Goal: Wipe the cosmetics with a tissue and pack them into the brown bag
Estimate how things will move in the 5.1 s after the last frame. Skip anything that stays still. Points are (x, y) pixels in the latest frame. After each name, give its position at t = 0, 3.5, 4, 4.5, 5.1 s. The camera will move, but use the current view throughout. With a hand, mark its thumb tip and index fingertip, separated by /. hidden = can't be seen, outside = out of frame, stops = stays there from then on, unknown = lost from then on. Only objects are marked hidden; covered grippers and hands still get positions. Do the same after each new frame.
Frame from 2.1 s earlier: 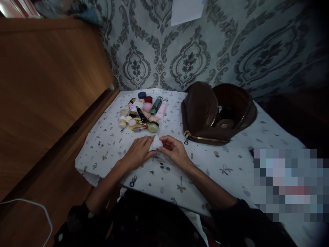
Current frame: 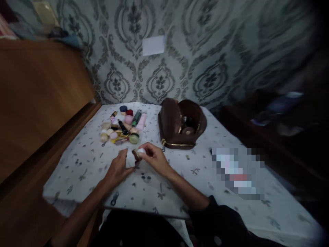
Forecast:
white tissue: (130, 159) hidden hidden (151, 173) (157, 165)
dark red bottle with white cap: (137, 155) hidden (196, 126) stops
right hand: (138, 152)/(139, 150) (194, 124)/(196, 123) (194, 125)/(198, 132) (155, 152)/(157, 153) (182, 133)/(182, 129)

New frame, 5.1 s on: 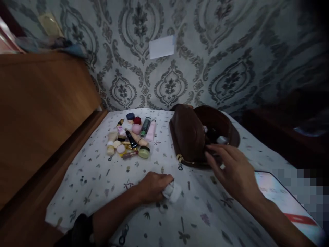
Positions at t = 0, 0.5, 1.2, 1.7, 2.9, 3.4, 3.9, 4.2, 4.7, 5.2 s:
white tissue: (172, 191) (132, 145) (118, 148) (144, 167) hidden (142, 164) (132, 120) (135, 123) (143, 132) (138, 174)
small jar with yellow lid: (121, 150) hidden hidden (152, 167) (153, 181) (163, 167) (157, 155) (156, 155) (153, 154) (153, 154)
red jar with gold lid: (137, 121) (137, 121) (137, 121) (137, 121) (137, 121) (137, 121) (137, 121) (140, 125) (149, 135) (159, 168)
left hand: (164, 190)/(169, 189) (128, 152)/(131, 143) (121, 152)/(117, 145) (149, 170)/(149, 159) unknown
right hand: (206, 153)/(204, 146) (210, 163)/(206, 157) (142, 176)/(139, 173) (149, 171)/(149, 162) (157, 185)/(154, 169) (162, 173)/(163, 160) (155, 158)/(155, 150) (153, 163)/(157, 148) (167, 158)/(162, 148) (167, 169)/(162, 161)

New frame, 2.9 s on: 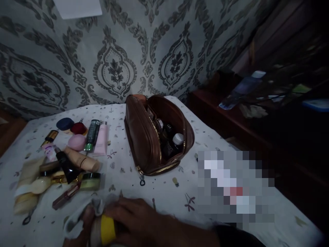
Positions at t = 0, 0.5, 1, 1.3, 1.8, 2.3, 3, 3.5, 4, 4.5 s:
white tissue: hidden (85, 207) (62, 133) (63, 141) (66, 162) outside outside outside outside outside
small jar with yellow lid: (104, 231) (114, 204) (108, 178) (107, 179) (102, 180) stops
red jar with gold lid: (78, 129) (78, 129) (78, 129) (81, 136) (87, 156) (107, 212) (106, 217) (106, 213) (105, 217) (109, 225)
right hand: (107, 243)/(101, 213) (111, 220)/(110, 195) (105, 185)/(104, 173) (103, 194)/(107, 166) (106, 207)/(107, 176) (109, 231)/(109, 199) (105, 240)/(105, 205) outside/(105, 208) (104, 243)/(104, 209) outside/(97, 226)

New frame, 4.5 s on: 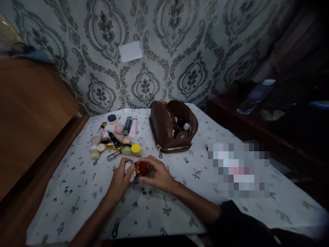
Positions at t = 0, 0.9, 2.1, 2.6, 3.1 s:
white tissue: (130, 170) (125, 164) hidden (137, 158) hidden
small jar with yellow lid: (136, 150) (135, 151) (140, 153) (155, 152) (150, 159)
red jar with gold lid: (141, 169) (133, 162) hidden (143, 150) (149, 144)
right hand: (138, 179)/(137, 162) (139, 158)/(137, 149) (138, 162)/(141, 145) (154, 157)/(156, 147) (149, 165)/(153, 153)

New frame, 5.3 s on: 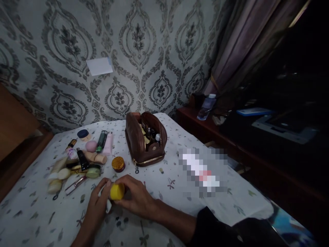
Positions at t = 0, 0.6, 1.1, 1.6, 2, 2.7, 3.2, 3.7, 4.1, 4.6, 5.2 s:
small jar with yellow lid: (117, 192) (116, 190) (117, 184) (116, 183) (115, 181) (117, 181) (121, 175) (120, 177) (120, 174) (119, 177) (116, 184)
right hand: (112, 204)/(113, 185) (111, 202)/(118, 184) (116, 184)/(117, 177) (115, 187)/(119, 180) (116, 185)/(117, 177) (117, 182)/(120, 177) (124, 169)/(121, 172) (122, 172)/(119, 171) (121, 177)/(123, 171) (118, 188)/(117, 170) (114, 197)/(115, 173)

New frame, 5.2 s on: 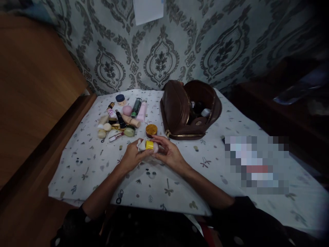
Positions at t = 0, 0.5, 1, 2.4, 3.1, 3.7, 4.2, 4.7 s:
white tissue: (141, 145) (141, 146) (141, 152) hidden hidden hidden hidden hidden
small jar with yellow lid: (152, 146) (152, 146) (153, 147) (199, 118) hidden hidden hidden hidden
left hand: (152, 149)/(148, 148) (152, 149)/(146, 151) (149, 149)/(143, 155) (179, 148)/(201, 128) (177, 150)/(198, 130) (174, 150)/(194, 133) (174, 149)/(194, 136) (172, 147)/(192, 131)
right hand: (151, 155)/(151, 137) (151, 153)/(150, 142) (151, 155)/(151, 139) (196, 122)/(195, 116) (194, 123)/(192, 120) (197, 125)/(196, 126) (192, 133)/(196, 132) (194, 127)/(196, 129)

